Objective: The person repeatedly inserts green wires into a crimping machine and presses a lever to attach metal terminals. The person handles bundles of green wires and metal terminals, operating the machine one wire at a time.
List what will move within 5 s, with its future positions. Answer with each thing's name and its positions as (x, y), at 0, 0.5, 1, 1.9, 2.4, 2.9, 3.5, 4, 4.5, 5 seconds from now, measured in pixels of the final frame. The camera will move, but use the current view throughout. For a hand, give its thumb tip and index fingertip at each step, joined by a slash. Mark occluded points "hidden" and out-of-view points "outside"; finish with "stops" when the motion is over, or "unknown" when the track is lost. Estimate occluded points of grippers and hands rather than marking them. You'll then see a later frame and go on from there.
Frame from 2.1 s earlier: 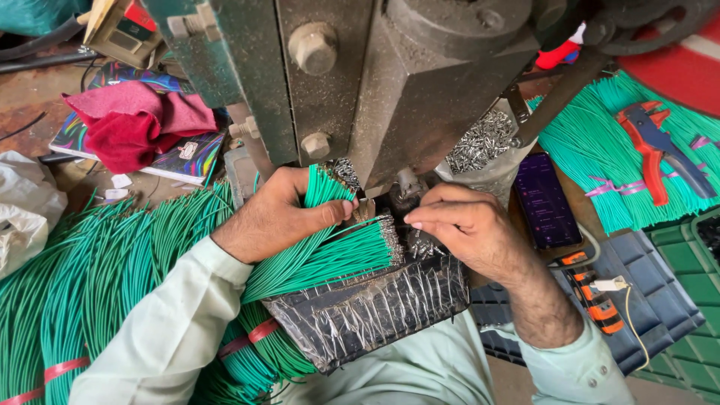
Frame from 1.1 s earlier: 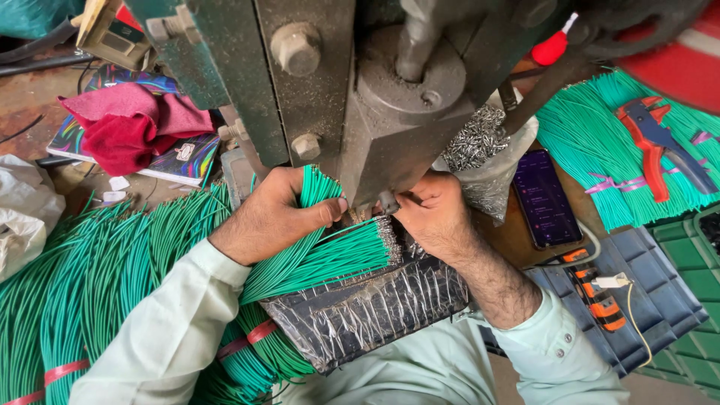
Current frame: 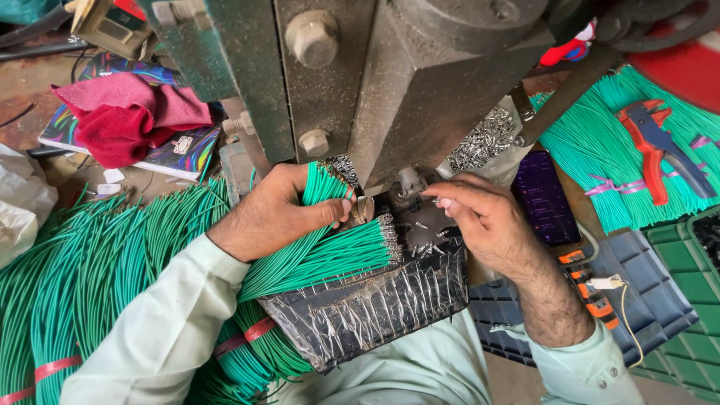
right hand: (446, 200)/(430, 193) (389, 195)/(392, 193) (381, 199)/(387, 201) (410, 194)/(401, 189) (385, 199)/(386, 198) (418, 241)/(410, 233) (391, 197)/(392, 193) (386, 197)/(385, 198) (427, 226)/(424, 218) (388, 199)/(391, 197)

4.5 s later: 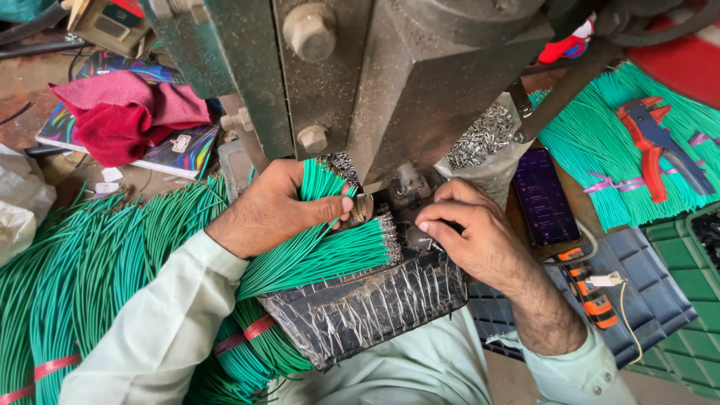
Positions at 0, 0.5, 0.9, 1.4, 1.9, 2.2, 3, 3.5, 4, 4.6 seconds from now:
right hand: (427, 225)/(424, 217) (388, 198)/(391, 197) (388, 195)/(387, 196) (444, 237)/(440, 228) (389, 196)/(388, 195) (389, 192)/(387, 194) (421, 219)/(420, 214) (423, 203)/(417, 198) (383, 199)/(390, 201) (432, 245)/(427, 235)

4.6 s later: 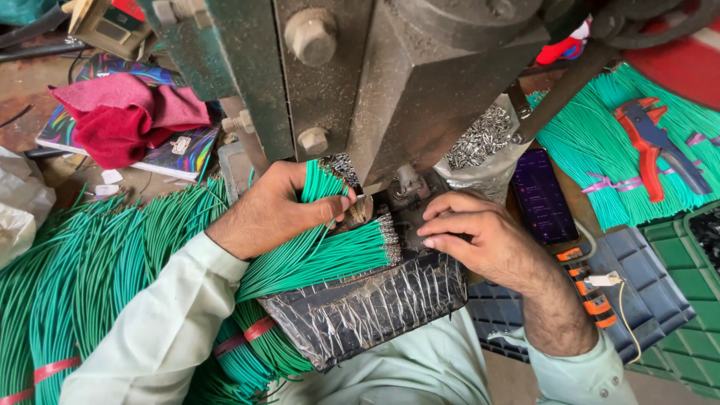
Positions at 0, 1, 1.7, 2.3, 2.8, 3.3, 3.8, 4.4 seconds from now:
right hand: (430, 244)/(425, 234) (386, 195)/(385, 197) (428, 235)/(426, 222) (388, 196)/(388, 193) (379, 197)/(380, 196) (468, 147)/(468, 132) (446, 217)/(441, 212) (413, 196)/(400, 191)

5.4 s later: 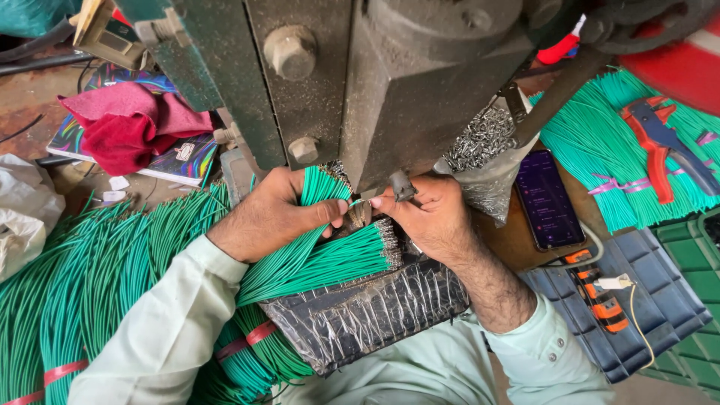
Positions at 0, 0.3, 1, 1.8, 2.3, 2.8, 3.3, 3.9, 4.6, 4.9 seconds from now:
right hand: (379, 202)/(385, 204) (407, 223)/(399, 214) (385, 200)/(385, 197) (430, 224)/(423, 214) (399, 202)/(391, 192) (388, 198)/(388, 197) (428, 251)/(429, 236) (392, 195)/(390, 191) (395, 219)/(387, 207) (429, 247)/(426, 239)

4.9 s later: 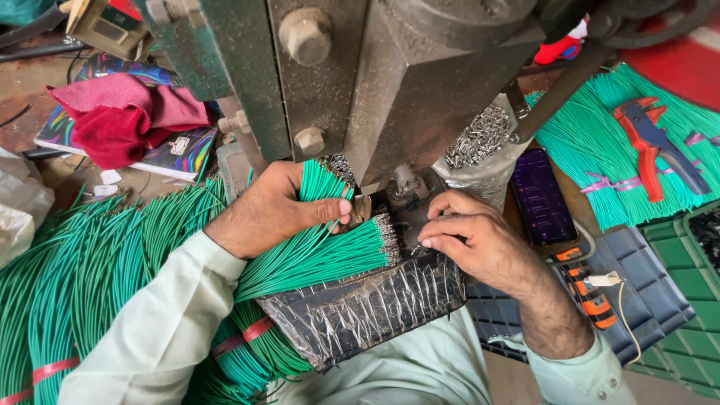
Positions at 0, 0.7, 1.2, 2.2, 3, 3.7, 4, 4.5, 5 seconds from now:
right hand: (428, 243)/(425, 235) (378, 197)/(384, 200) (415, 245)/(409, 235) (384, 196)/(381, 197) (427, 210)/(416, 201) (379, 197)/(386, 201) (379, 203)/(377, 198) (467, 143)/(465, 132) (432, 244)/(423, 236)

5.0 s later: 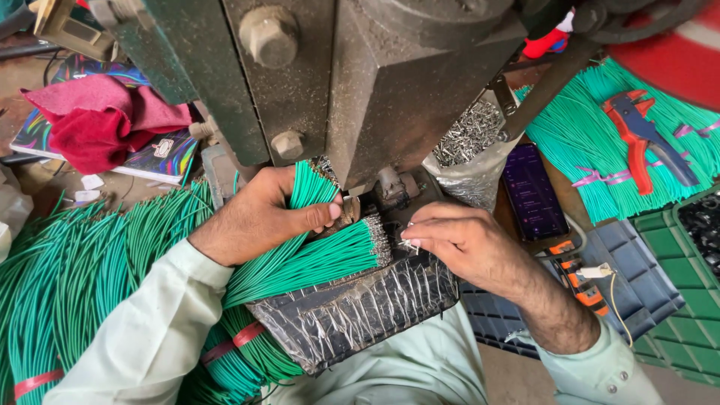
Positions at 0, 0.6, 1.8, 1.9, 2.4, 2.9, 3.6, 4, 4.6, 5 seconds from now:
right hand: (422, 244)/(413, 236) (393, 201)/(385, 194) (405, 221)/(405, 213) (416, 207)/(405, 200) (370, 200)/(372, 198) (369, 205)/(367, 201) (414, 205)/(411, 200) (368, 197)/(374, 197) (367, 200)/(372, 202) (407, 229)/(410, 215)

